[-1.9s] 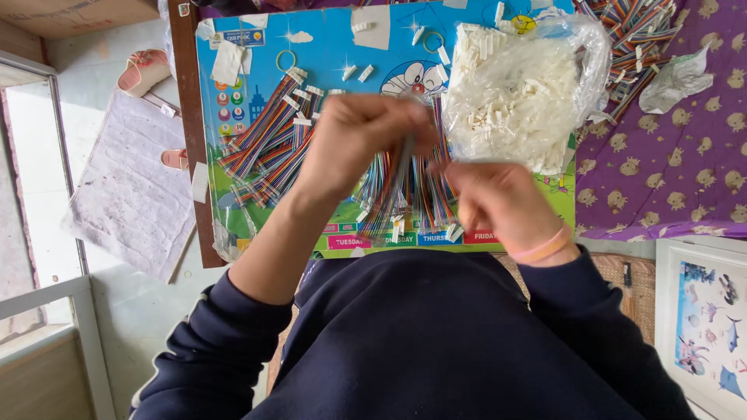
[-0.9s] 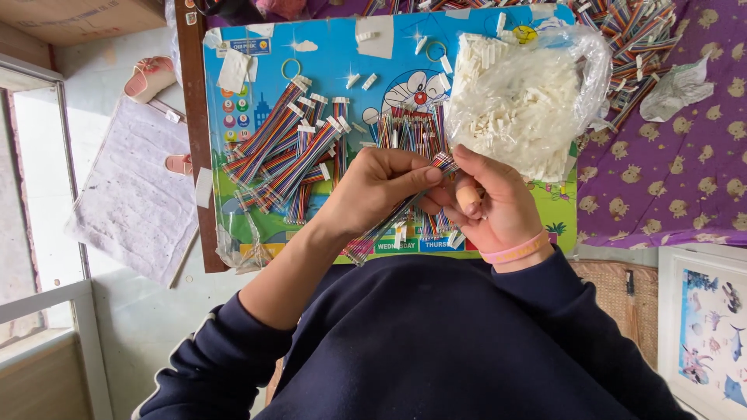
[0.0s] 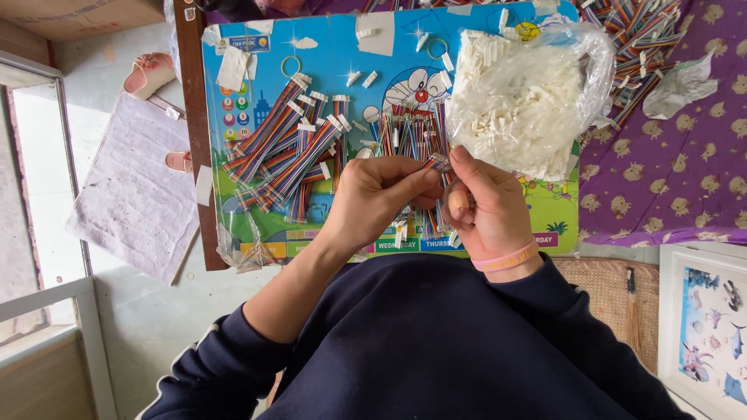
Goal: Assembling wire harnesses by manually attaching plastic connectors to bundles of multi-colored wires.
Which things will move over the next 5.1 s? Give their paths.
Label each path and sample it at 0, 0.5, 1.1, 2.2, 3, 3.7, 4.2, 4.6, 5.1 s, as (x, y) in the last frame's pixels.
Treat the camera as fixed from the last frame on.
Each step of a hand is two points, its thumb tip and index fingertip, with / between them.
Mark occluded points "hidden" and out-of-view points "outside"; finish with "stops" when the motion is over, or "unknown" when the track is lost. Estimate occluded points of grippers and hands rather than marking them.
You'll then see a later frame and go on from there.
multi-colored wire bundle: (397, 207) (395, 216) (369, 228) (373, 241) (374, 234) (381, 231) (369, 222) (369, 197) (313, 190)
white plastic connector: hidden hidden (452, 190) (442, 218) (444, 213) (445, 198) (428, 211) (432, 183) (366, 182)
left hand: (433, 175)/(439, 177) (432, 177)/(438, 182) (410, 185)/(414, 193) (427, 229)/(428, 233) (430, 223)/(430, 228) (431, 209)/(429, 224) (418, 217)/(416, 236) (426, 185)/(421, 208) (399, 177)/(399, 176)
right hand: (455, 148)/(454, 192) (450, 160)/(446, 187) (456, 179)/(437, 160) (454, 216)/(439, 203) (453, 211)/(441, 200) (445, 204)/(441, 194) (425, 214)/(426, 210) (438, 184)/(433, 181) (456, 204)/(467, 224)

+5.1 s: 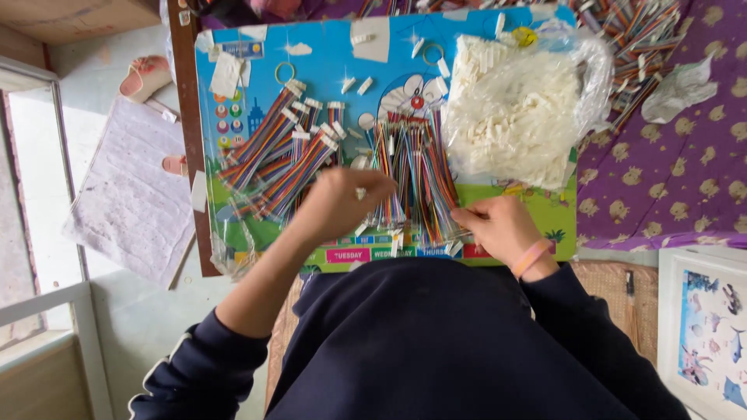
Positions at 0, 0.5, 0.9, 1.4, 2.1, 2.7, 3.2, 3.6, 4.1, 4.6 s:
multi-colored wire bundle: (306, 203) (295, 181) stops
multi-colored wire bundle: (441, 175) (444, 157) (438, 128) (402, 185) (400, 226) (375, 223) (372, 237) (367, 234) stops
white plastic connector: (361, 192) (327, 144) stops
white plastic connector: hidden hidden hidden hidden hidden (455, 182) (445, 211) (440, 214) (436, 215) (439, 222)
left hand: (395, 186)/(395, 184) (449, 178)/(448, 184) (449, 197)/(465, 192) (425, 121)/(431, 139) (444, 183)/(448, 190) (422, 183)/(429, 193) (433, 230)/(437, 233) (423, 234)/(424, 233) stops
right hand: (454, 212)/(465, 232) (447, 210)/(427, 216) (447, 215)/(446, 224) (447, 189)/(448, 229) (444, 159)/(440, 165) (455, 188)/(442, 164) (440, 214)/(424, 195) (452, 214)/(438, 205) (448, 216)/(436, 207) (449, 224)/(437, 214)

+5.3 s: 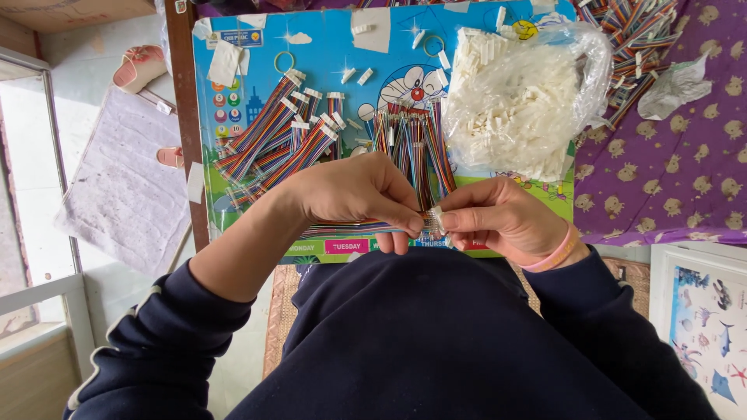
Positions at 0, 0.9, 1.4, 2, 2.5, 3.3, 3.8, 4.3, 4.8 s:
multi-colored wire bundle: (364, 228) (371, 232) (363, 234) (363, 211) (358, 207) (351, 199) (348, 199) (350, 201) (284, 172)
white plastic connector: (438, 219) (433, 202) (433, 205) (431, 193) (419, 193) (417, 176) (413, 174) (413, 182) (323, 127)
left hand: (422, 231)/(426, 232) (424, 212)/(421, 225) (430, 213)/(429, 233) (422, 200)/(419, 225) (414, 193)/(412, 220) (402, 182)/(404, 201) (398, 179)/(400, 200) (397, 178)/(393, 199) (325, 139)/(320, 124)
right hand: (449, 224)/(438, 213) (434, 209)/(434, 203) (434, 212)/(433, 207) (433, 200)/(432, 192) (423, 195)/(419, 190) (423, 183)/(416, 190) (421, 183)/(414, 191) (414, 192)/(407, 192) (439, 197)/(455, 196)

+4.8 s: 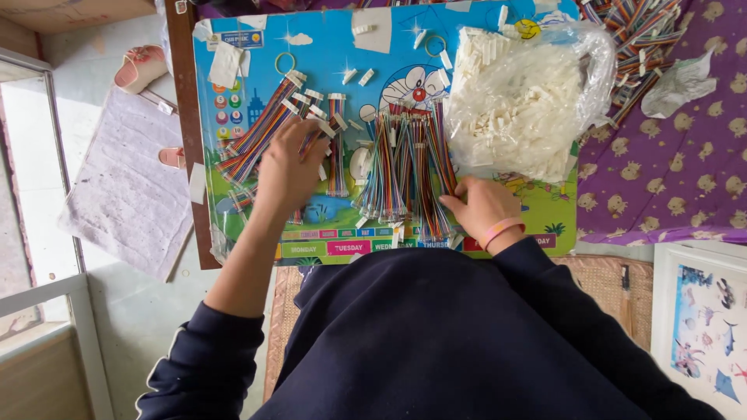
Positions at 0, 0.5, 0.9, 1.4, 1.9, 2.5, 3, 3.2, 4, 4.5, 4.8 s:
multi-colored wire bundle: (287, 175) (302, 190) stops
multi-colored wire bundle: (444, 163) (443, 159) (431, 123) (407, 140) (410, 211) (402, 209) (402, 210) (386, 211) (367, 225) (369, 229) (365, 221)
white plastic connector: (326, 129) (338, 158) stops
left hand: (328, 141)/(323, 126) (426, 178)/(437, 183) (437, 152)/(432, 167) (420, 126)/(427, 143) (456, 168)/(457, 182) (461, 165)/(464, 182) (452, 166)/(455, 181) (446, 171)/(447, 180) (425, 206)/(432, 209) (426, 226)/(427, 226) (423, 219)/(423, 221)
right hand: (442, 199)/(457, 197) (458, 186)/(454, 192) (437, 188)/(428, 202) (431, 208)/(436, 228) (449, 138)/(437, 159) (453, 128)/(448, 145) (451, 130)/(467, 173) (454, 140)/(449, 164) (444, 195)/(439, 185) (448, 198)/(433, 192) (451, 202)/(436, 194)

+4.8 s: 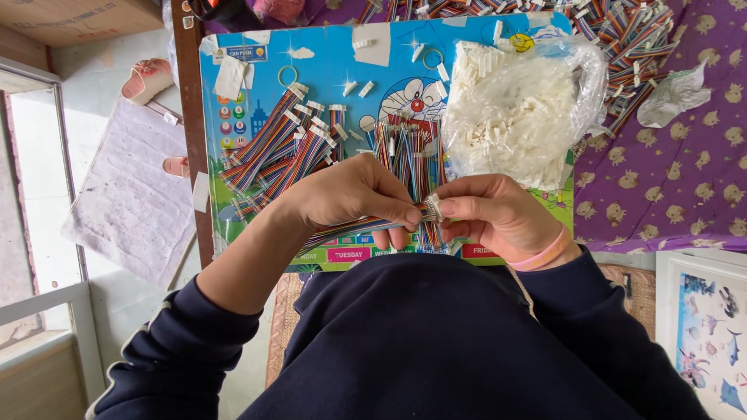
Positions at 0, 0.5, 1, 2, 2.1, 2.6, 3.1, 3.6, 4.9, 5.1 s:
multi-colored wire bundle: (364, 225) (363, 224) (366, 222) (362, 226) (363, 225) (369, 221) (368, 216) (365, 209) (365, 213) (357, 213)
white plastic connector: (434, 207) (432, 207) (430, 199) (429, 213) (431, 215) (431, 204) (429, 201) (426, 193) (423, 195) (417, 195)
left hand: (420, 223)/(420, 225) (419, 223)/(419, 227) (419, 213)/(420, 224) (413, 202)/(416, 212) (414, 194)/(419, 205) (415, 200)/(423, 208) (418, 196)/(426, 208) (416, 200)/(410, 223) (408, 198)/(399, 216) (406, 198)/(402, 212)
right hand: (448, 207)/(434, 199) (440, 208)/(430, 201) (432, 207)/(428, 201) (434, 213)/(428, 208) (434, 213)/(428, 209) (436, 205)/(430, 202) (427, 207)/(426, 201) (429, 200)/(427, 194) (428, 199)/(425, 191) (425, 198)/(421, 190)

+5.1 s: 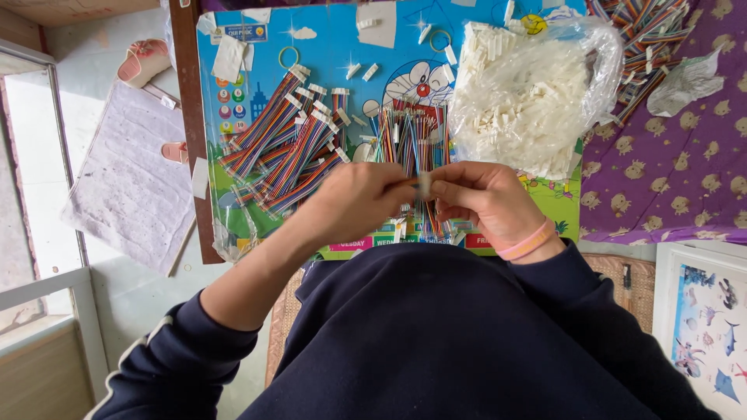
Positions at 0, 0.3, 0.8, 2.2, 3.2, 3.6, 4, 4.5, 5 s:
multi-colored wire bundle: (362, 203) (267, 169) stops
multi-colored wire bundle: hidden hidden hidden (433, 116) (396, 146) (391, 216) (389, 217) stops
white plastic connector: (425, 186) (296, 124) (290, 123) stops
handful of white connectors: hidden hidden (498, 99) (463, 211) (469, 220) (481, 186) (489, 201) (482, 202) (481, 202)
left hand: (411, 187)/(406, 202) (308, 144)/(295, 118) (364, 166)/(360, 144) (434, 185)/(416, 128) (386, 87)/(402, 91) (445, 178)/(449, 191) (437, 176)/(441, 192) stops
right hand: (430, 187)/(426, 179) (502, 142)/(490, 138) (485, 108)/(484, 94) (433, 178)/(422, 193) (425, 206)/(430, 221) (449, 141)/(445, 166) (460, 146)/(452, 185) (450, 151)/(446, 183) (453, 153)/(446, 183)

